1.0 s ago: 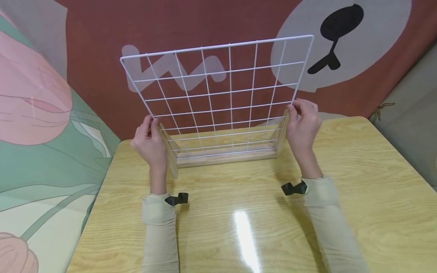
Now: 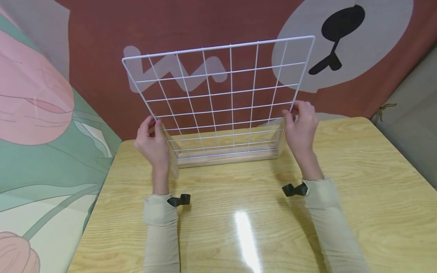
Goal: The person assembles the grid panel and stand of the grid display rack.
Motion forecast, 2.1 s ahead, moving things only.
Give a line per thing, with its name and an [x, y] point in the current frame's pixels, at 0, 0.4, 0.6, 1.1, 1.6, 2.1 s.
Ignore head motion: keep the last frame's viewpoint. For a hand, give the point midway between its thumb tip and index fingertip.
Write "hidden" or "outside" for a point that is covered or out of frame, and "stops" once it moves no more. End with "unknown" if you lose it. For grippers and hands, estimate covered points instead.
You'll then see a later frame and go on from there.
white wire grid rack with wooden stand: [223, 107] [223, 107] [224, 107] [223, 107] [224, 107] [233, 108]
left hand: [158, 117] [162, 119] [165, 122] [166, 123] [167, 123] [173, 122]
right hand: [289, 107] [288, 110] [288, 116] [289, 118] [291, 118] [299, 119]

